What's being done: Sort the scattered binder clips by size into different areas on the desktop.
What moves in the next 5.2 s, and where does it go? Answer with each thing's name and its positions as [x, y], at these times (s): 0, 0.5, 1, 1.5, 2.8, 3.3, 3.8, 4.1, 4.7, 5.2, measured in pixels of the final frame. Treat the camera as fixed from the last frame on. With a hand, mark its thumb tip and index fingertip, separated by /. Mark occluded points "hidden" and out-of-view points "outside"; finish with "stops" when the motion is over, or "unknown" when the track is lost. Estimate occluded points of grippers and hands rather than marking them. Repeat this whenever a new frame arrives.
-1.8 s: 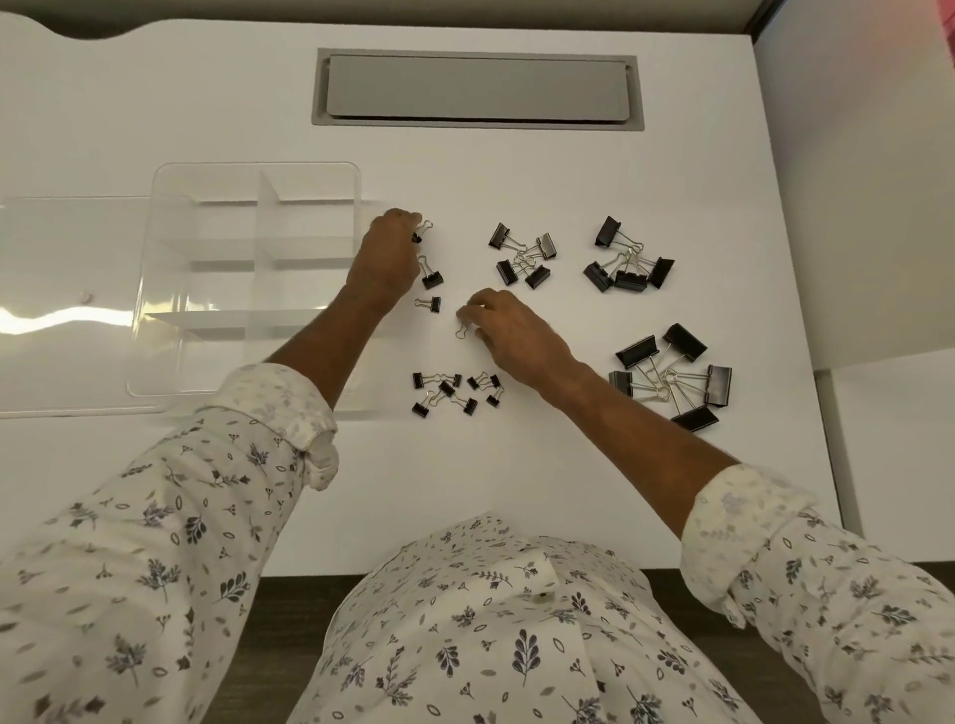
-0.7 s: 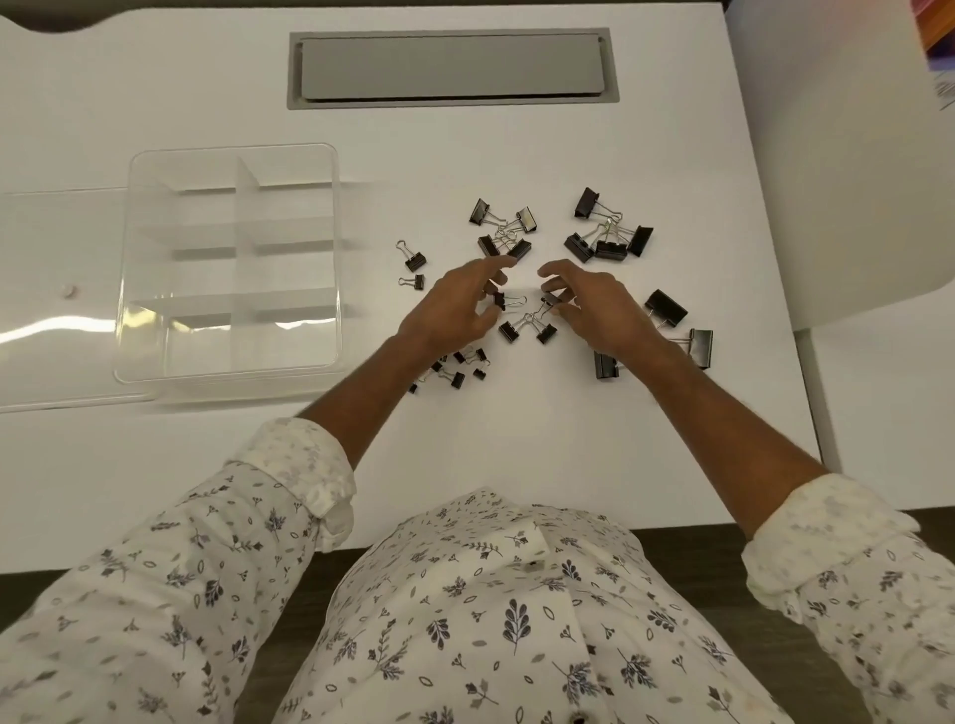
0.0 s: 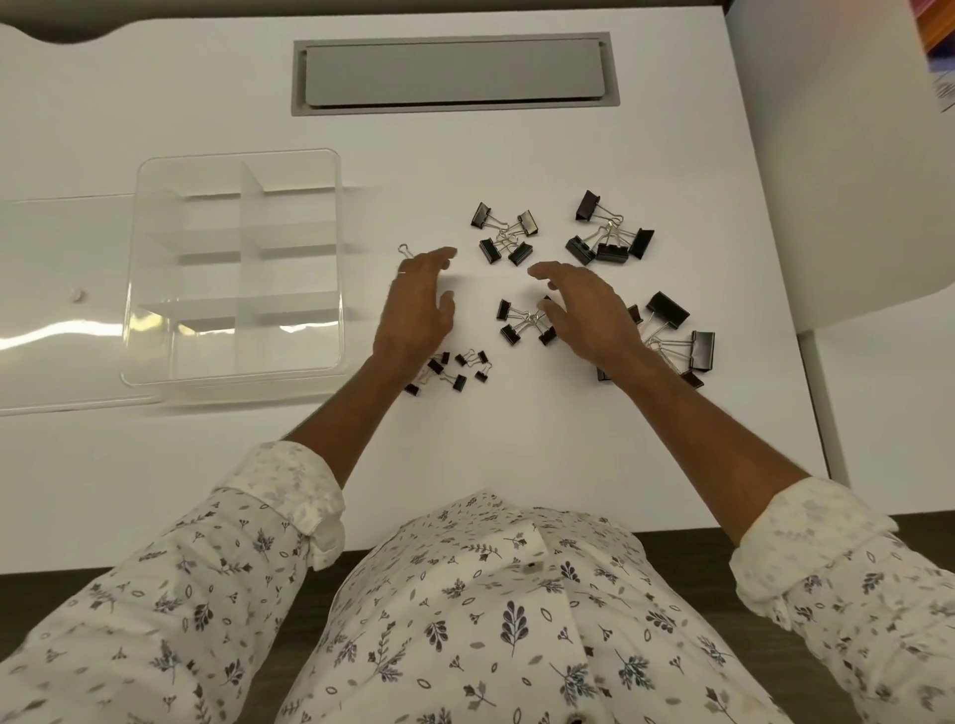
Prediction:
medium black binder clip: [409, 257] [417, 268] [444, 266] [516, 286] [523, 291] stops
small black binder clip: [412, 390] [412, 390] [412, 390] [412, 390] [412, 390] [421, 380] [427, 374] [422, 374] [411, 368] [408, 367]
small black binder clip: [460, 382] [460, 382] [460, 382] [460, 382] [460, 382] [460, 382] [460, 382] [446, 376] [434, 374] [433, 372]
left hand: [443, 297]/[445, 253] [428, 266]/[414, 263] [461, 267]/[451, 254] [514, 270]/[515, 276] [399, 400]/[405, 372] [424, 416]/[407, 379] [442, 412]/[446, 380] [435, 408]/[437, 373] [432, 406]/[421, 368] [433, 405]/[412, 364]
right hand: [546, 303]/[533, 272] [505, 306]/[489, 283] [517, 301]/[515, 274] [521, 299]/[527, 279] [503, 366]/[488, 358] [480, 400]/[468, 382] [504, 385]/[494, 355] [501, 397]/[494, 370] [478, 381]/[464, 353] [477, 370]/[465, 341]

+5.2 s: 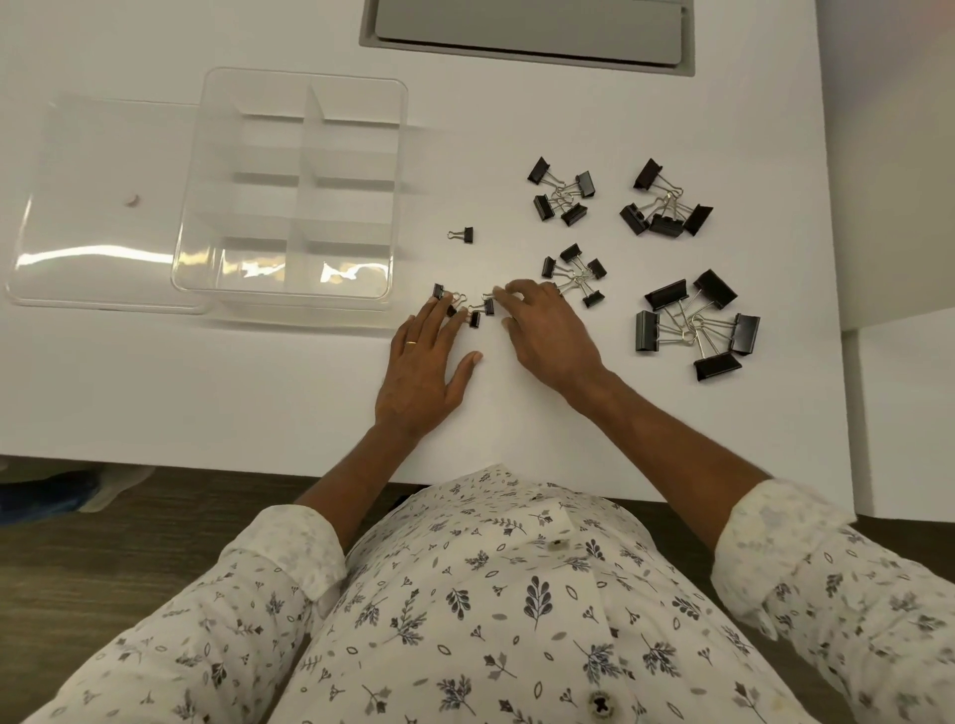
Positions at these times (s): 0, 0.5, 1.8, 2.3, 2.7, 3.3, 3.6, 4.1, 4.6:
small black binder clip: [467, 234] [467, 234] [494, 274] [482, 285] [494, 276] stops
small black binder clip: [475, 318] [475, 318] [466, 320] [471, 317] [474, 314] [469, 345] [482, 322] [474, 317] [472, 304]
tiny black binder clip: [497, 291] hidden [534, 346] stops
left hand: [471, 351]/[455, 308] [463, 339]/[432, 293] [453, 324]/[437, 299] [461, 304]/[444, 282] [445, 332]/[440, 307] [442, 328]/[443, 306] [438, 325]/[443, 308] [444, 328]/[449, 309] [456, 336]/[458, 312]
right hand: [518, 323]/[509, 293] [523, 346]/[516, 328] [501, 272]/[482, 262] [499, 292]/[481, 286] [504, 325]/[487, 315] [477, 344]/[472, 335] [477, 329]/[494, 318] [493, 323]/[492, 316] [545, 305]/[537, 298]

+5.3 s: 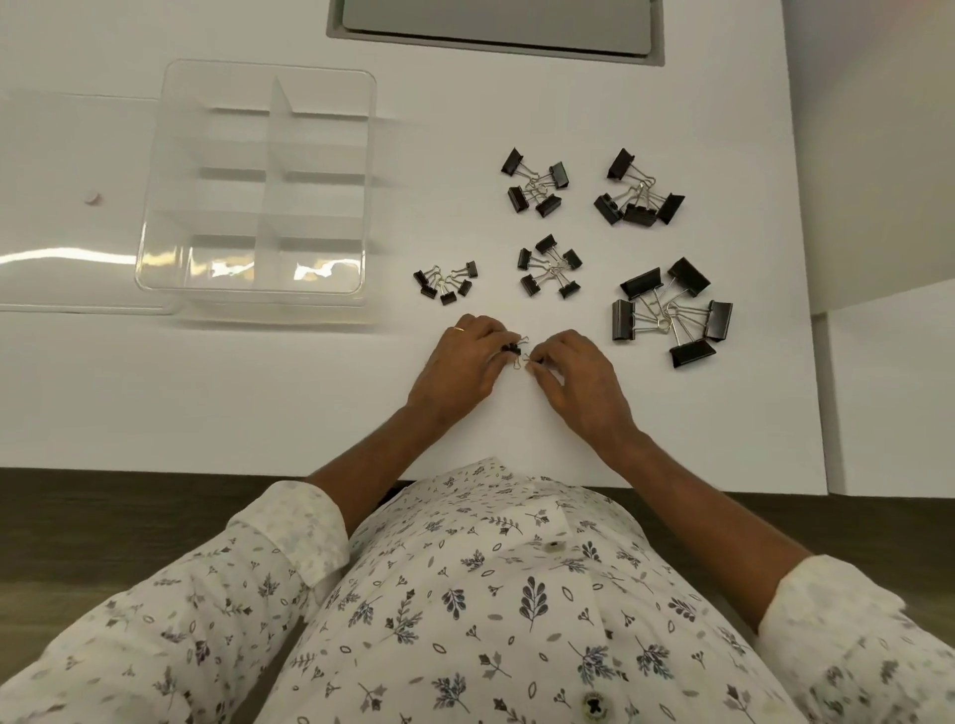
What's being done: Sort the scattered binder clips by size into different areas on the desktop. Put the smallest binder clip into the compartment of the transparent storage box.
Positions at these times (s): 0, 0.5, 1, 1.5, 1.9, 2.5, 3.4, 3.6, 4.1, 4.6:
small black binder clip: [419, 278] [419, 278] [419, 278] [419, 278] [419, 278] [419, 278] [419, 278] [419, 278] [419, 278] [424, 297]
tiny black binder clip: [533, 364] [512, 339] [518, 338] [518, 362] [517, 355] [520, 358] [371, 258] [340, 244] [353, 286] [353, 286]
tiny black binder clip: [513, 351] [487, 348] [485, 349] [485, 349] [484, 346] [416, 313] [302, 257] [322, 236] [337, 244] [337, 244]
tiny black binder clip: [507, 346] [478, 344] [468, 334] [464, 345] hidden hidden [295, 264] [316, 270] [315, 257] [314, 243]
tiny black binder clip: hidden hidden hidden hidden hidden hidden [370, 253] [358, 254] [331, 255] [301, 257]
left hand: [507, 352]/[512, 336] [478, 349]/[482, 327] [464, 331]/[454, 307] [447, 322]/[468, 323] [493, 355]/[484, 337] [480, 332]/[474, 334] [250, 202]/[300, 230] [224, 191]/[285, 224] [271, 211]/[303, 217] [430, 313]/[426, 278]
right hand: [534, 364]/[537, 358] [529, 350]/[515, 325] [532, 344]/[528, 315] [536, 340]/[532, 331] [516, 359]/[521, 350] [522, 360]/[519, 356] [354, 246]/[343, 247] [310, 212]/[312, 220] [398, 215]/[381, 196] [480, 298]/[461, 279]

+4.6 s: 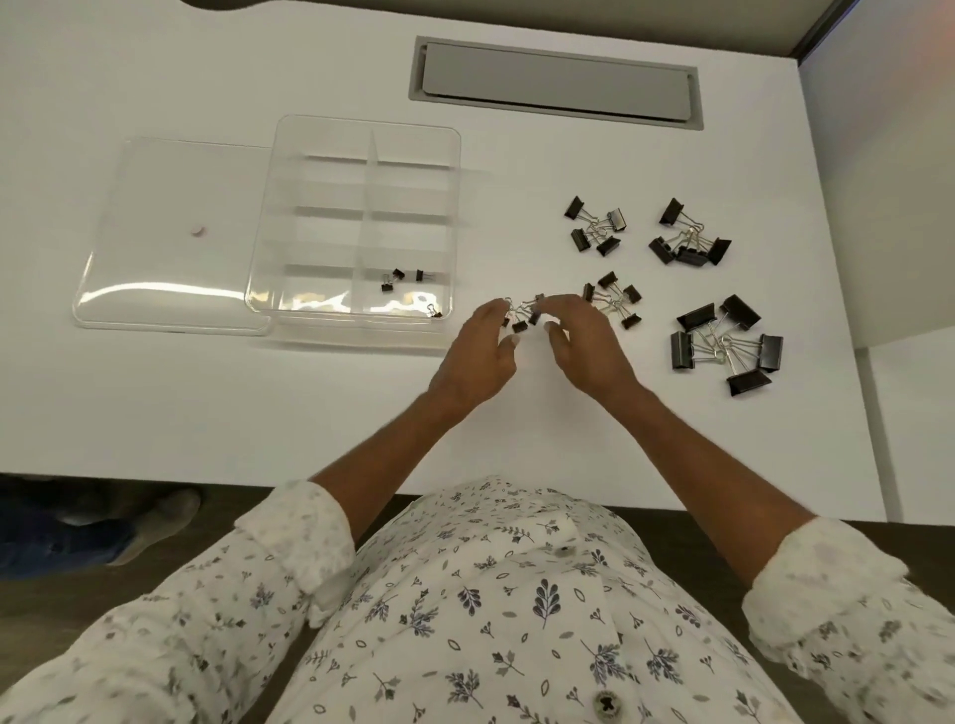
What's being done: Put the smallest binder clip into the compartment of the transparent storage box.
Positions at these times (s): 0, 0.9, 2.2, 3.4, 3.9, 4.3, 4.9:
small black binder clip: [539, 300] [539, 300] [539, 300] [539, 300] [539, 300] [548, 307] [556, 338]
small black binder clip: [497, 326] [500, 356] [495, 375] [425, 243] stops
small black binder clip: [534, 316] [534, 316] [534, 316] [534, 316] [534, 316] [533, 316] [522, 335]
small black binder clip: [519, 325] [551, 359] [544, 356] [408, 227] stops
left hand: [510, 339]/[504, 308] [511, 362]/[505, 337] [480, 369]/[496, 362] [407, 236]/[417, 227] [507, 308]/[514, 286] [508, 344]/[523, 321] [505, 343]/[520, 319]
right hand: [556, 326]/[539, 309] [547, 362]/[550, 355] [544, 345]/[544, 339] [491, 238]/[487, 213] [559, 315]/[549, 289] [568, 338]/[554, 318] [562, 347]/[554, 331]

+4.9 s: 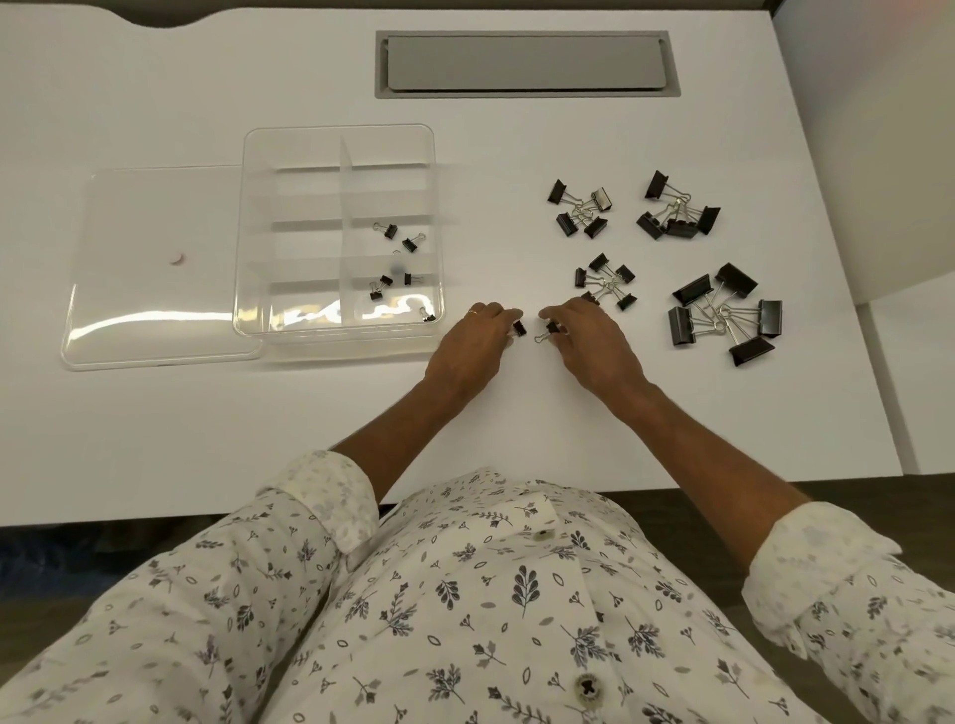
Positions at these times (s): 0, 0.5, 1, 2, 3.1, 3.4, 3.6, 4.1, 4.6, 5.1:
medium black binder clip: [624, 273] [624, 273] [624, 273] [624, 273] [624, 272] [624, 295] [609, 323] [601, 331] [608, 339] [561, 289]
medium black binder clip: [588, 299] [588, 299] [588, 299] hidden [558, 309] [551, 306] [550, 309] [532, 330] [529, 345] [504, 302]
medium black binder clip: [627, 302] [627, 302] [627, 302] [627, 302] [625, 311] [621, 333] [612, 351] [609, 344] [605, 346] [552, 296]
small black binder clip: [552, 327] [567, 331] [485, 281] hidden hidden hidden hidden hidden hidden hidden
small black binder clip: [518, 328] [482, 296] [442, 259] hidden hidden hidden hidden hidden hidden hidden
left hand: [501, 339]/[513, 313] [512, 338]/[515, 334] [442, 245]/[439, 241] [464, 239]/[469, 227] [563, 324]/[563, 319] [557, 326]/[555, 318] [562, 331]/[554, 328] [542, 341]/[546, 321] [540, 355]/[541, 332] [493, 298]/[502, 289]
right hand: [559, 336]/[549, 320] [564, 337]/[559, 331] [479, 278]/[474, 271] [555, 288]/[549, 272] [632, 316]/[629, 277] [625, 338]/[622, 313] [615, 354]/[614, 331] [616, 354]/[607, 322] [604, 350]/[607, 340] [561, 282]/[549, 280]

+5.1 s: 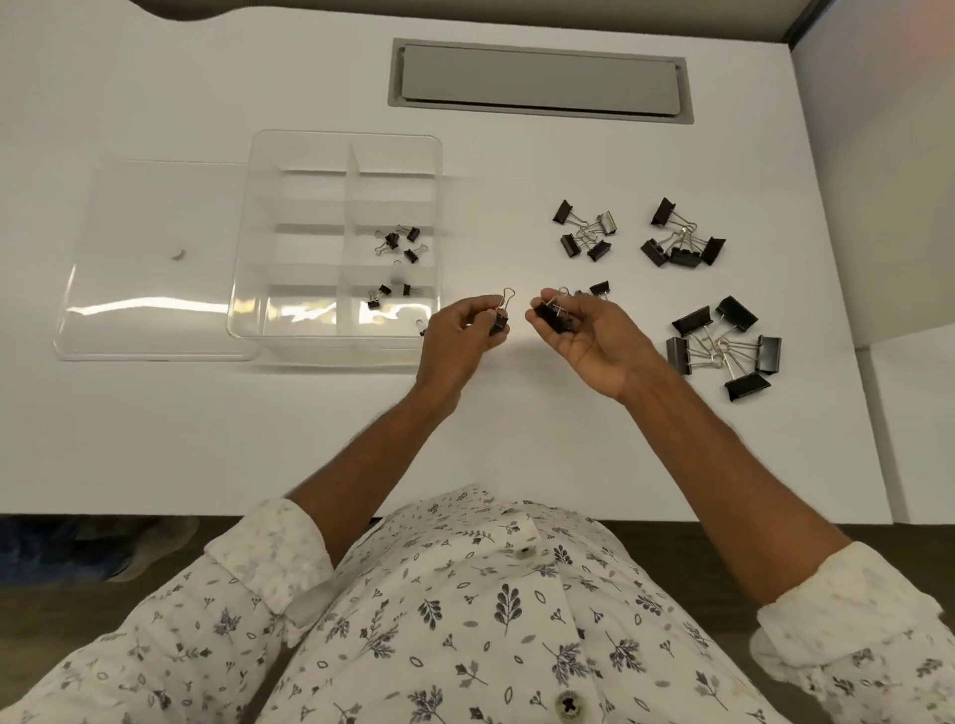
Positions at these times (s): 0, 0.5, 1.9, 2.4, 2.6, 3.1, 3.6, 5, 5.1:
medium black binder clip: hidden hidden [576, 300] [562, 320] [554, 324] [531, 310] [398, 181] [370, 165] [368, 164]
medium black binder clip: [558, 311] [438, 190] [383, 175] stops
medium black binder clip: [600, 288] [600, 288] [600, 288] [599, 297] [596, 296] [593, 310] [468, 205] hidden hidden
medium black binder clip: [500, 319] [405, 188] [380, 191] [380, 191] [380, 191] [380, 191] hidden hidden hidden
medium black binder clip: [549, 316] [450, 200] [430, 195] [430, 195] [430, 195] [430, 195] hidden hidden hidden
left hand: [488, 316]/[498, 307] [385, 168]/[397, 168] [568, 327]/[578, 294] [556, 330]/[561, 307] [549, 330]/[556, 309] [535, 319]/[535, 295] [407, 189]/[402, 182] [385, 176]/[393, 164] [405, 191]/[413, 177]
right hand: [557, 305]/[546, 302] [441, 147]/[423, 174] [628, 326]/[604, 286] [614, 328]/[608, 297] [604, 323]/[598, 288] [582, 322]/[591, 301] [458, 212]/[475, 202] [438, 197]/[433, 186] [453, 215]/[448, 202]

